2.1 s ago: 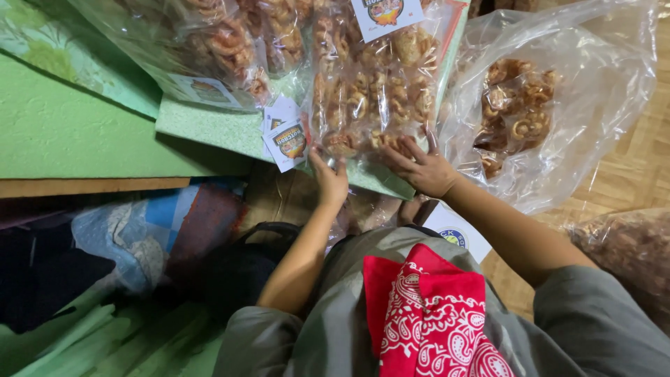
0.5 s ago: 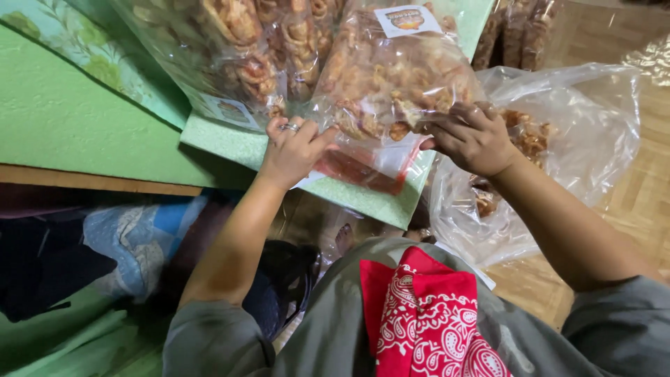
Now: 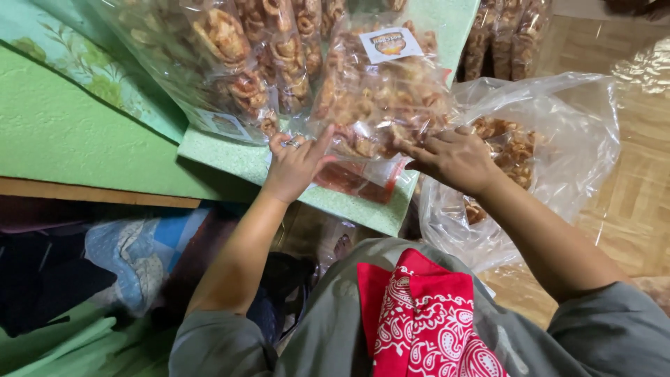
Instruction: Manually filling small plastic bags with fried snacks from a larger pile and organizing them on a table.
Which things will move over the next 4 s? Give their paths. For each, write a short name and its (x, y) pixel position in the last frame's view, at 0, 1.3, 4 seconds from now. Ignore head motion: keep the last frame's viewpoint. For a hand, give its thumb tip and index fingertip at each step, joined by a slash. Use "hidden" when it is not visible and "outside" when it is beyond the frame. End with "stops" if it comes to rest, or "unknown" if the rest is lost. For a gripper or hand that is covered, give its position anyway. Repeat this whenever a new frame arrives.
large labeled bag of snack packets: (382, 89) (359, 88) (396, 4)
left hand: (330, 155)/(334, 135) (275, 31)/(246, 32) outside
right hand: (411, 160)/(408, 144) outside (413, 60)/(437, 60)

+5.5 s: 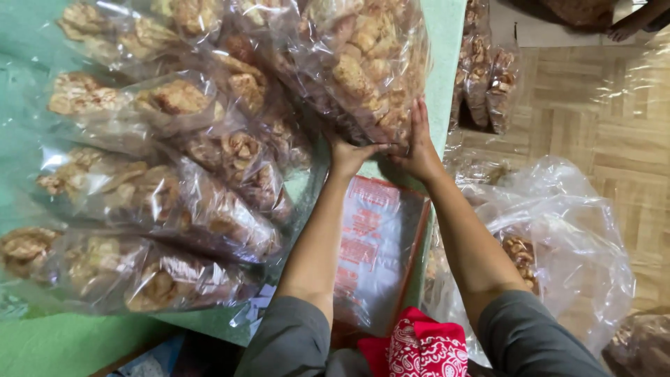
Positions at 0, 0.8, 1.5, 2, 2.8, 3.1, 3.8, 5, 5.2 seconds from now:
large labeled bag of snack packets: (358, 65) (355, 52) (375, 87) (375, 87) hidden hidden hidden hidden hidden
clear plastic packing bag: hidden hidden (347, 245) (356, 264) (357, 276) (355, 282) (364, 275) (378, 286) (393, 291)
left hand: (386, 148)/(355, 116) (381, 95)/(312, 76) (360, 225)/(348, 201) (364, 315)/(360, 286) (407, 376)/(384, 334) (388, 351)/(387, 349) (400, 364)/(395, 348) (432, 346)/(449, 332) outside/(503, 375)
right hand: (389, 158)/(415, 98) (387, 111)/(410, 52) (381, 191)/(383, 168) (372, 288)/(373, 281) (385, 316)/(378, 301) (405, 327)/(404, 319) (427, 322)/(429, 323) (427, 322)/(416, 302) (410, 295)/(401, 267)

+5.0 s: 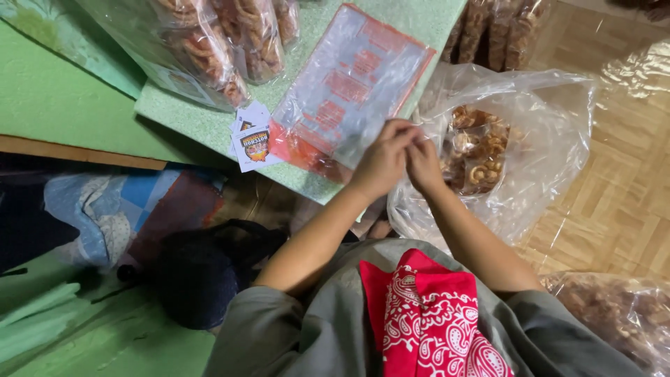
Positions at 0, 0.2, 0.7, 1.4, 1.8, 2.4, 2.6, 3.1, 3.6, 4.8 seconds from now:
clear plastic packing bag: (366, 105) (379, 108) (390, 123) (347, 107) (348, 110) (337, 111) stops
small packets of fried snacks: hidden hidden hidden hidden hidden hidden hidden hidden (452, 188) (470, 156)
left hand: (403, 148)/(423, 132) (436, 174)/(461, 157) (464, 235)/(501, 214) (285, 74)/(284, 74) (368, 133)/(355, 107) (474, 175)/(483, 162) (459, 182)/(457, 166) (443, 204)/(455, 196) (449, 213)/(448, 164) (455, 127)/(458, 137)
right hand: (403, 135)/(398, 119) (395, 104)/(393, 82) (333, 129)/(372, 52) (358, 165)/(350, 117) (380, 132)/(392, 114) (440, 180)/(444, 167) (434, 187)/(435, 174) (432, 204)/(434, 198) (442, 194)/(445, 190) (500, 185)/(494, 155)

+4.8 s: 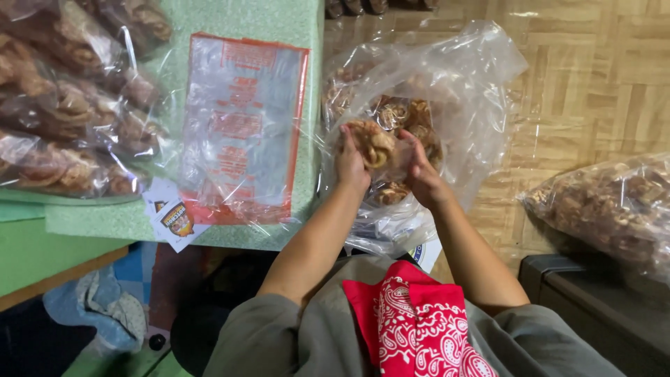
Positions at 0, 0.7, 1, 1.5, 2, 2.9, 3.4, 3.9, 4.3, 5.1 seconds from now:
small packets of fried snacks: (375, 147) (381, 156) (368, 168) (375, 179) (354, 218) (307, 190) (327, 253) (311, 232) (308, 162) (352, 168)
left hand: (344, 126)/(359, 128) (383, 172)/(354, 139) (369, 169)/(358, 159) (378, 195)/(369, 155) (342, 244)/(351, 188) (306, 210)/(272, 164) (335, 292)/(327, 260) (321, 268)/(302, 218) (240, 179)/(212, 160) (245, 185)/(235, 181)
right hand: (411, 170)/(402, 132) (390, 177)/(390, 133) (410, 139)/(403, 118) (406, 138)/(408, 118) (421, 142)/(410, 136) (326, 216)/(324, 132) (356, 255)/(335, 222) (338, 271)/(306, 196) (315, 174)/(311, 150) (386, 175)/(360, 158)

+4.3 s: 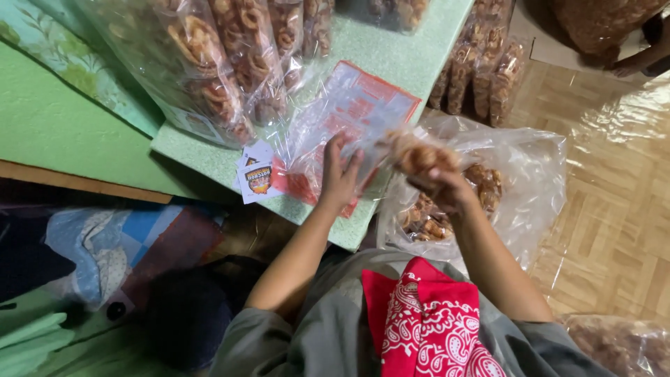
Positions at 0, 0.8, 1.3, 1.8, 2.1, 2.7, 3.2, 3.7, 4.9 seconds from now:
clear plastic packing bag: (333, 147) (331, 138) (336, 143) (340, 137) (345, 139) (355, 155) (345, 170) (342, 165) (339, 133)
small packets of fried snacks: (421, 159) (443, 184) (422, 180) (408, 160) (370, 148) (348, 116) (349, 121) (346, 117) (354, 90)
left hand: (362, 151)/(344, 132) (359, 159)/(358, 151) (356, 154)/(377, 140) (377, 169)/(375, 129) (412, 168)/(416, 139) (333, 154)/(310, 151) (338, 209)/(332, 190) (319, 177)/(296, 144) (336, 138)/(321, 107)
right hand: (425, 168)/(425, 152) (470, 198)/(454, 178) (435, 181)/(427, 168) (410, 166)/(412, 152) (377, 171)/(400, 140) (376, 106)/(353, 96) (334, 143)/(375, 116) (336, 139)/(364, 115) (432, 185)/(445, 166)

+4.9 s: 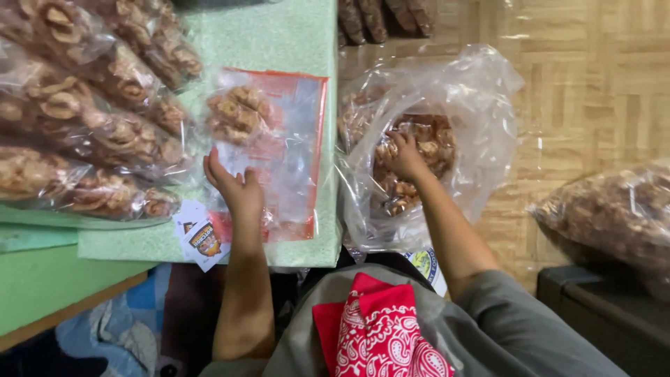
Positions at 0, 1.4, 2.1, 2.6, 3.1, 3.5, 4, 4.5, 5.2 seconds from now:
small packets of fried snacks: (396, 155) (388, 154) (389, 174) (404, 178) (420, 203) (414, 191) (424, 201) (422, 198) (450, 196)
left hand: (252, 173)/(216, 151) (386, 170)/(366, 148) (371, 166)/(370, 160) (391, 186)/(389, 169) (405, 221)/(411, 197) (407, 191)/(404, 176) (424, 230)/(416, 188) (420, 228)/(406, 188) (354, 258)/(359, 251)
right hand: (378, 161)/(383, 134) (393, 176)/(394, 164) (434, 172)/(434, 167) (440, 176)/(437, 174) (475, 154)/(432, 161) (482, 186)/(453, 151) (439, 220)/(428, 170) (426, 224)/(426, 172) (483, 218)/(487, 200)

